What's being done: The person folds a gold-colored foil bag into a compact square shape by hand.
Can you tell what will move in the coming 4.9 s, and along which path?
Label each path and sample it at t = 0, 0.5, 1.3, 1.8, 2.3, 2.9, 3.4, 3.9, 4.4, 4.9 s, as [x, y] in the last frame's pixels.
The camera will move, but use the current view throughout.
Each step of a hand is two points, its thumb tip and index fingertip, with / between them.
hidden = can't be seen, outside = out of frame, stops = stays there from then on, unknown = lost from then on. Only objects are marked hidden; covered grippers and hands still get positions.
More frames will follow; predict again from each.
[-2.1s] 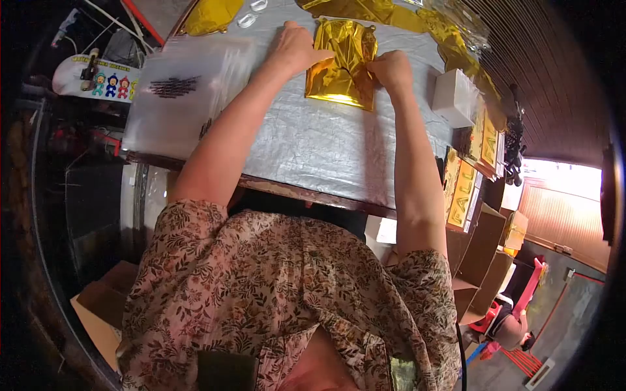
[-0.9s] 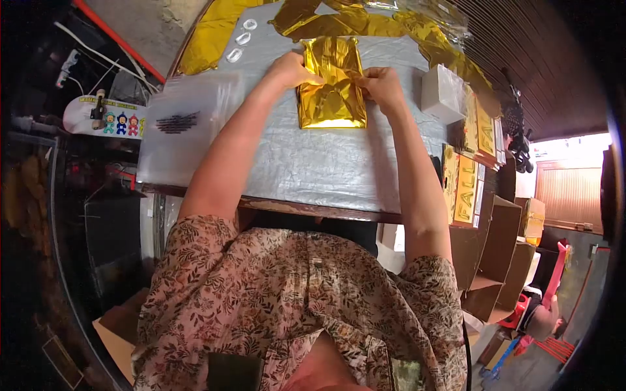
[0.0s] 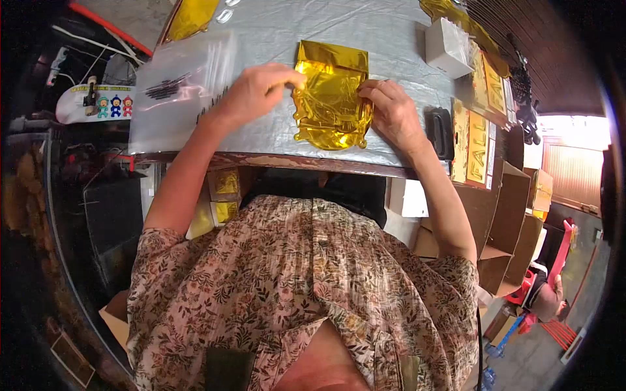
gold foil bag: [332, 95] [336, 94] [337, 81] [338, 83] [340, 83] [334, 81] [337, 82] [340, 80] [339, 79] [348, 78]
left hand: [280, 86]/[297, 83] [292, 47]/[314, 42] [305, 43]/[316, 39] [318, 49]/[320, 42] [320, 48]/[319, 43] [357, 44]/[362, 42] stops
right hand: [376, 106]/[364, 94] [379, 89]/[375, 59] [342, 73]/[350, 53] [339, 79]/[338, 55] [335, 82]/[342, 59] [333, 75]/[342, 52] [368, 89]/[371, 80] [376, 71]/[379, 77] [354, 106]/[357, 100] [311, 97]/[327, 90]

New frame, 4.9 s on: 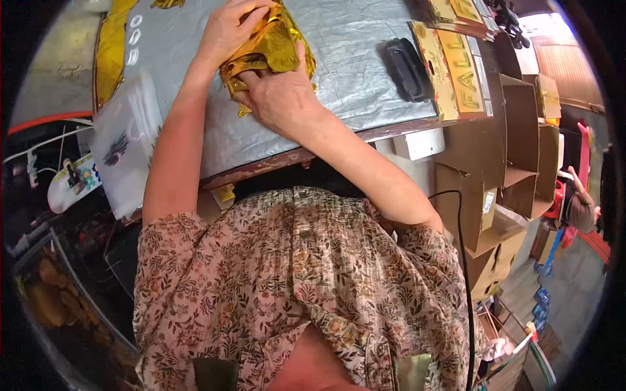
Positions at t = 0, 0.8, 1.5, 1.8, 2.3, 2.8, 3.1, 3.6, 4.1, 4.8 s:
left hand: [266, 10]/[271, 3] [272, 19]/[275, 8] [277, 21]/[277, 8] [281, 26]/[279, 9] [285, 31]/[278, 8] [289, 30]/[278, 10] [291, 28]/[279, 9] [292, 35]/[278, 10] [289, 36]/[275, 7] [251, 20]/[259, 7]
right hand: [236, 95]/[252, 78] [262, 86]/[265, 72] [280, 91]/[283, 58] [278, 98]/[284, 66] [289, 115]/[292, 83] [291, 114]/[290, 79] [292, 112]/[286, 77] [301, 73]/[293, 57] [287, 26]/[280, 22] [290, 29]/[284, 24]

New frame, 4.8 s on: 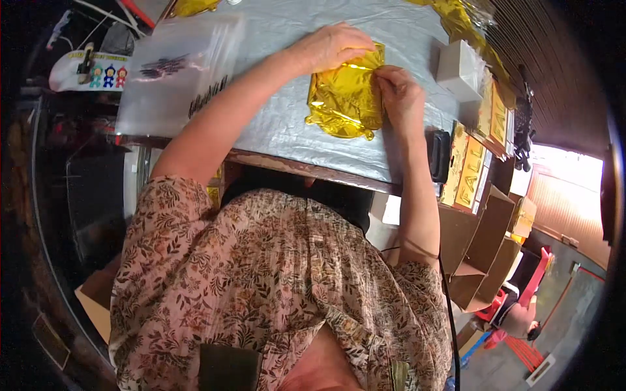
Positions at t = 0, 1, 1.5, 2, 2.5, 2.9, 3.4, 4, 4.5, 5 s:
gold foil bag: [345, 88] [347, 83] [344, 85] [349, 82] [351, 78] [353, 62] [350, 72] [350, 67] [354, 60] [353, 63]
left hand: [364, 53]/[375, 47] [370, 63]/[380, 58] [367, 59]/[380, 49] [304, 84]/[335, 83] [301, 80]/[344, 79] [314, 81]/[336, 73] [310, 73]/[325, 61] [311, 82]/[316, 72] [327, 75]/[314, 68] [325, 73]/[305, 72]
right hand: [382, 78]/[380, 71] [396, 96]/[387, 83] [390, 96]/[377, 85] [392, 97]/[378, 86] [395, 97]/[380, 86] [392, 104]/[384, 86] [388, 101]/[382, 89] [386, 100]/[383, 90] [384, 90]/[382, 87] [382, 89]/[384, 94]

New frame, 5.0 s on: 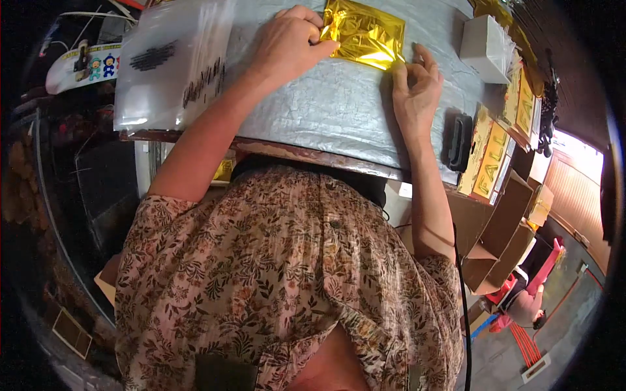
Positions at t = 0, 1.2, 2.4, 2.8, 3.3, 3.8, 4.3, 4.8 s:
gold foil bag: [364, 34] [364, 37] [364, 51] [365, 59] [367, 61] [370, 56] stops
left hand: [331, 47]/[308, 46] [333, 46]/[308, 43] [329, 67]/[351, 13] [347, 99]/[374, 78] [364, 108]/[362, 94] [367, 89]/[352, 79] [360, 78]/[346, 64] [360, 81]/[345, 63]
right hand: [398, 65]/[400, 69] [394, 70]/[400, 71] [384, 92]/[389, 85] [385, 97]/[390, 82] [386, 100]/[390, 88] [386, 95]/[387, 87] [385, 89]/[389, 87] [386, 87]/[387, 83]

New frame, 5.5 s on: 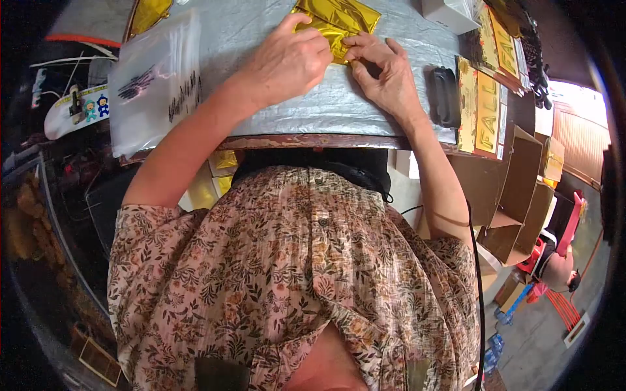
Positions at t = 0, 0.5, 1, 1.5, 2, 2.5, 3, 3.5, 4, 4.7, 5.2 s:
gold foil bag: [337, 27] [329, 29] [312, 30] [310, 32] [311, 32] [318, 33] [321, 35] [323, 37] [323, 36] [306, 33] [306, 32]
left hand: [323, 67]/[318, 59] [334, 51]/[320, 48] [281, 36]/[277, 30] [278, 60]/[266, 56] [278, 62]/[260, 63] [310, 55]/[319, 28] [315, 42]/[308, 34] [316, 42]/[308, 31] [316, 41]/[306, 30] [272, 54]/[257, 55] [275, 60]/[259, 61]
right hand: [352, 64]/[351, 57] [348, 69]/[353, 60] [349, 70]/[355, 63] [349, 68]/[356, 66] [349, 68]/[356, 66] [349, 69]/[354, 65] [348, 71]/[354, 68] [353, 75]/[359, 72] [329, 80]/[340, 49] [305, 95]/[318, 48] [306, 94]/[317, 48]

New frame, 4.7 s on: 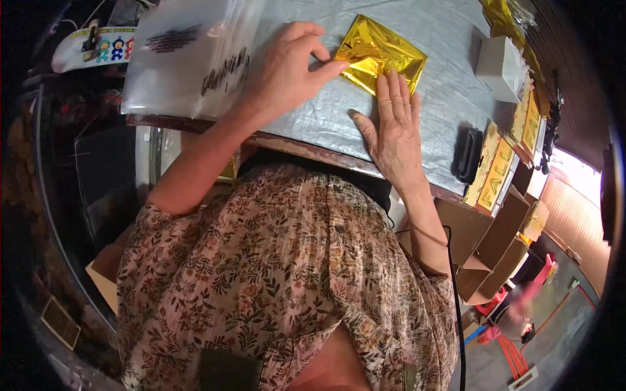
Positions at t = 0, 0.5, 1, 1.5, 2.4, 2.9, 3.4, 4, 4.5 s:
left hand: [339, 64]/[321, 58] [337, 69]/[320, 65] [362, 80]/[384, 49] [360, 80]/[379, 48] [355, 64]/[363, 27] [359, 60]/[351, 43] [366, 58]/[352, 39] [364, 55]/[354, 35] [355, 50]/[346, 33]
right hand: [354, 116]/[384, 75] [357, 115]/[383, 75] [357, 116]/[386, 77] [358, 130]/[382, 83] [383, 78]/[383, 70] [384, 78]/[384, 70] [386, 79]/[387, 69] [387, 78]/[388, 65] [385, 72]/[387, 61]

